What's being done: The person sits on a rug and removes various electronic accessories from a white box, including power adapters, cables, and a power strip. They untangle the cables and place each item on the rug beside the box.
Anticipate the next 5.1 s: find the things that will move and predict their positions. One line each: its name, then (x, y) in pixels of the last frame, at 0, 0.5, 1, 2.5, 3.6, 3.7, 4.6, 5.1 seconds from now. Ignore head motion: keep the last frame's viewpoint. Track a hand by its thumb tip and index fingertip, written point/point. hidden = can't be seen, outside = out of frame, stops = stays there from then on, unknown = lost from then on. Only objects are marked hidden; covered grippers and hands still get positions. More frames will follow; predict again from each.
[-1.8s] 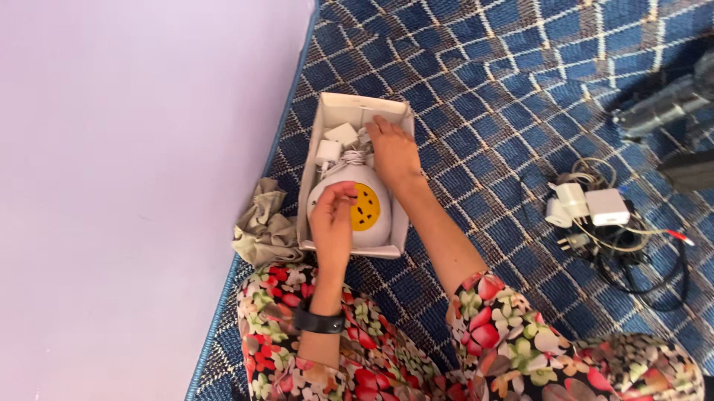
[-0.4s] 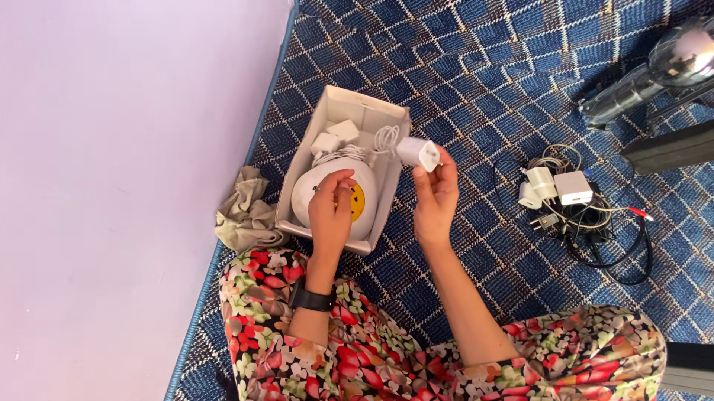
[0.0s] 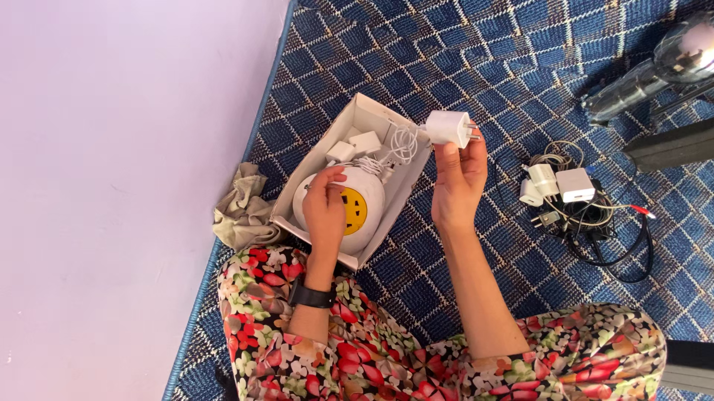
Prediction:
white USB charger plug: (448, 128) (467, 147) (388, 198) (293, 186) (371, 199) (380, 204) (431, 203) (423, 228)
loosely coiled white USB cable: (403, 145) (415, 157) (405, 163) (413, 153) (485, 213) (476, 248) (479, 262) (502, 238)
left hand: (332, 188)/(340, 169) (323, 188)/(330, 164) (410, 211)/(400, 172) (337, 177)/(351, 178) (402, 210)/(413, 208) (411, 216)/(420, 215) (427, 242)/(433, 225) (431, 235)/(425, 210)
right hand: (450, 144)/(463, 118) (479, 156)/(463, 140) (406, 206)/(400, 184) (416, 131)/(406, 128) (469, 211)/(463, 193) (475, 207)/(473, 191) (446, 222)/(447, 211) (436, 244)/(444, 235)

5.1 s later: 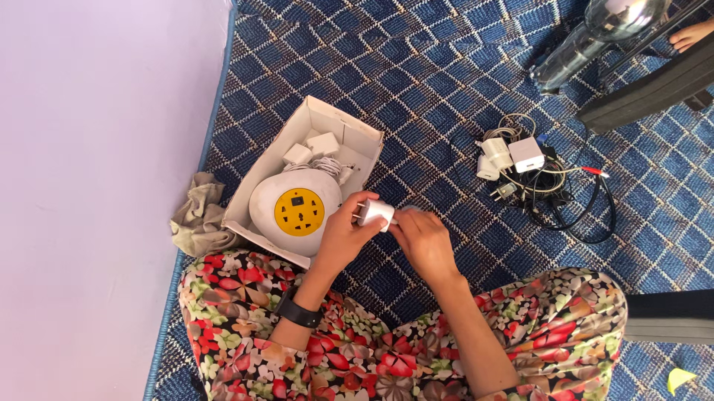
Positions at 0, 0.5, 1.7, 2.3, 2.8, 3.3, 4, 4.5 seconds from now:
white USB charger plug: (376, 215) (373, 216) (385, 223) (387, 223) (387, 215) (424, 201) (503, 181) (497, 177)
loosely coiled white USB cable: (408, 212) (403, 220) (543, 124) (472, 190) stops
left hand: (384, 220)/(377, 197) (375, 215)/(376, 196) (387, 227)/(385, 204) (390, 229)/(388, 205) (382, 222)/(385, 197) (391, 226)/(392, 194) (382, 227)/(397, 209) (333, 204)/(330, 197)
right hand: (390, 229)/(396, 218) (401, 229)/(407, 230) (552, 166)/(548, 147) (528, 186)/(521, 181) (421, 220)/(419, 194) (437, 210)/(437, 193) (516, 178)/(529, 186) (357, 200)/(370, 182)

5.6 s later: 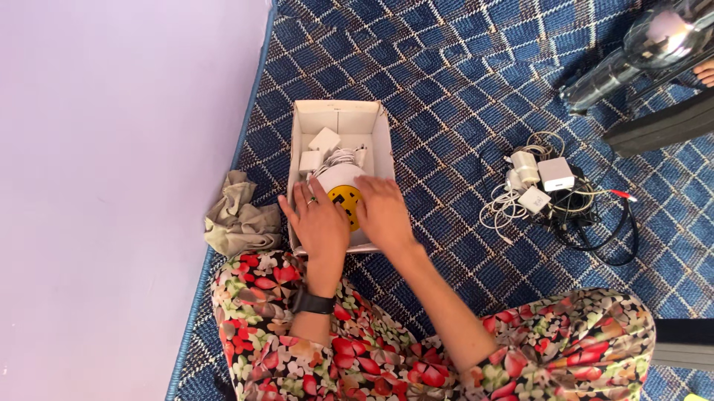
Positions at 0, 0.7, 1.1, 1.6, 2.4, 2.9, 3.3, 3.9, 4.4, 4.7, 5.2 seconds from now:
white and yellow oval power strip: (343, 204) (356, 203) (348, 175) (420, 176) (502, 176) (481, 185) (481, 172) (471, 183) (472, 177) (486, 176) (514, 175)
left hand: (335, 205)/(311, 180) (352, 207)/(336, 181) (361, 210)/(366, 194) (408, 230)/(426, 222) (428, 245)/(440, 241) (431, 251)/(441, 248) (429, 252)/(439, 249) (455, 235)/(449, 237) (469, 272)/(455, 269) (480, 296)/(464, 284) (496, 369)/(483, 348)
right hand: (364, 201)/(361, 178) (387, 194)/(380, 171) (429, 177)/(405, 160) (447, 196)/(447, 171) (511, 219)/(519, 185) (471, 220)/(471, 187) (478, 204)/(464, 175) (460, 215)/(470, 189) (462, 206)/(491, 182) (470, 205)/(505, 183) (498, 199)/(537, 183)

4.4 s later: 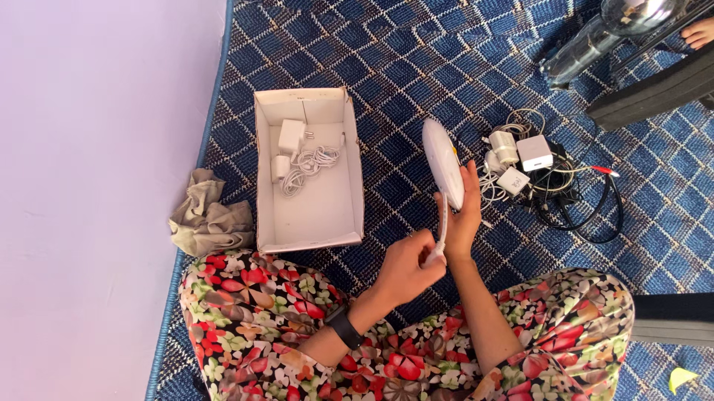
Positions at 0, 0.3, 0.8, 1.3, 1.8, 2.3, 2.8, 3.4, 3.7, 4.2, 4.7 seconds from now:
white and yellow oval power strip: (443, 163) (456, 161) (486, 159) (473, 157) (444, 167) (440, 168) (457, 164) (456, 166) (428, 174) (439, 171) (428, 177)
left hand: (442, 261)/(429, 258) (452, 284)/(436, 273) (467, 357)/(455, 336) (438, 306)/(441, 292) (425, 222)/(435, 222) (427, 224)/(434, 227) (423, 238)/(431, 250) (438, 261)/(442, 264) (411, 220)/(419, 225) (426, 244)/(428, 250) (409, 220)/(415, 218)
right hand: (436, 193)/(464, 166) (444, 192)/(479, 168) (475, 184)/(513, 166) (461, 187)/(496, 162) (444, 200)/(449, 178) (438, 203)/(440, 182) (453, 198)/(453, 176) (452, 201)/(453, 179) (430, 213)/(425, 190) (438, 205)/(440, 182) (429, 211)/(427, 188)

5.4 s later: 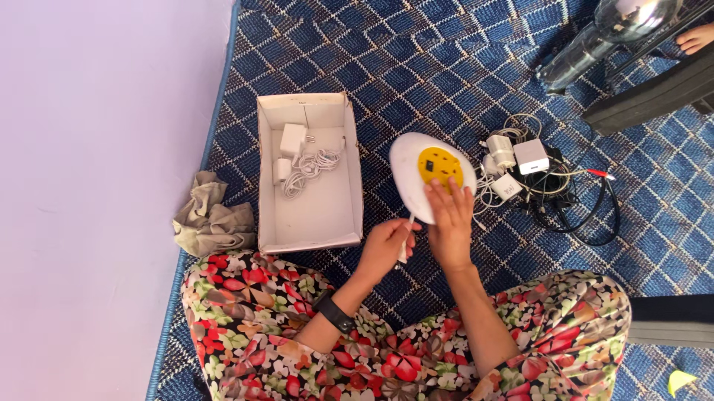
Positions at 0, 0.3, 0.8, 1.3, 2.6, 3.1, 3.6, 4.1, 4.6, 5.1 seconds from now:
white cardboard box: (309, 173) (309, 173) (309, 173) (309, 173) (309, 173) (309, 173) (295, 170) (291, 174) stops
white and yellow oval power strip: (432, 176) (430, 178) (447, 172) (436, 177) (488, 135) (477, 136) stops
white power adapter with bundled cord: (301, 148) (301, 148) (301, 148) (301, 148) (301, 148) (301, 148) (301, 148) (293, 144) (330, 179) (336, 183)
left hand: (406, 226)/(418, 231) (406, 221)/(413, 223) (419, 257)/(422, 242) (406, 228)/(415, 224) (432, 256)/(440, 240) (286, 182)/(283, 159) (253, 192)/(247, 169) (253, 177)/(226, 155) (326, 185)/(320, 173) (321, 186)/(322, 176)
right hand: (434, 212)/(429, 187) (433, 214)/(422, 191) (446, 208)/(444, 182) (435, 213)/(427, 185) (477, 161)/(464, 137) (403, 165)/(405, 151) (350, 174)/(343, 162) (312, 167)/(320, 160) (326, 199)/(329, 190) (360, 191)/(374, 172)

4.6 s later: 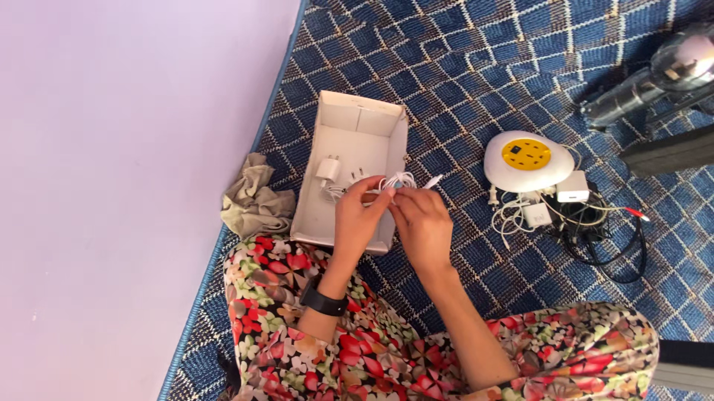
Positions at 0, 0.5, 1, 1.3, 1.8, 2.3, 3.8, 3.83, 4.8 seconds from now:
white power adapter with bundled cord: (393, 185) (392, 189) (391, 194) (391, 192) (405, 180) (430, 175) (453, 262) (453, 262) (584, 227)
left hand: (390, 190)/(382, 178) (381, 190)/(381, 180) (388, 191)/(386, 177) (382, 187)/(381, 179) (391, 195)/(397, 187) (376, 178)/(382, 171) (458, 237)/(464, 236) (458, 238)/(464, 237) (474, 270)/(492, 260)
right hand: (392, 204)/(396, 195) (430, 201)/(446, 185) (407, 190)/(416, 173) (416, 188)/(420, 174) (425, 176)/(416, 178) (452, 173)/(445, 169) (502, 266)/(441, 258) (503, 267)/(442, 259) (566, 232)/(580, 215)

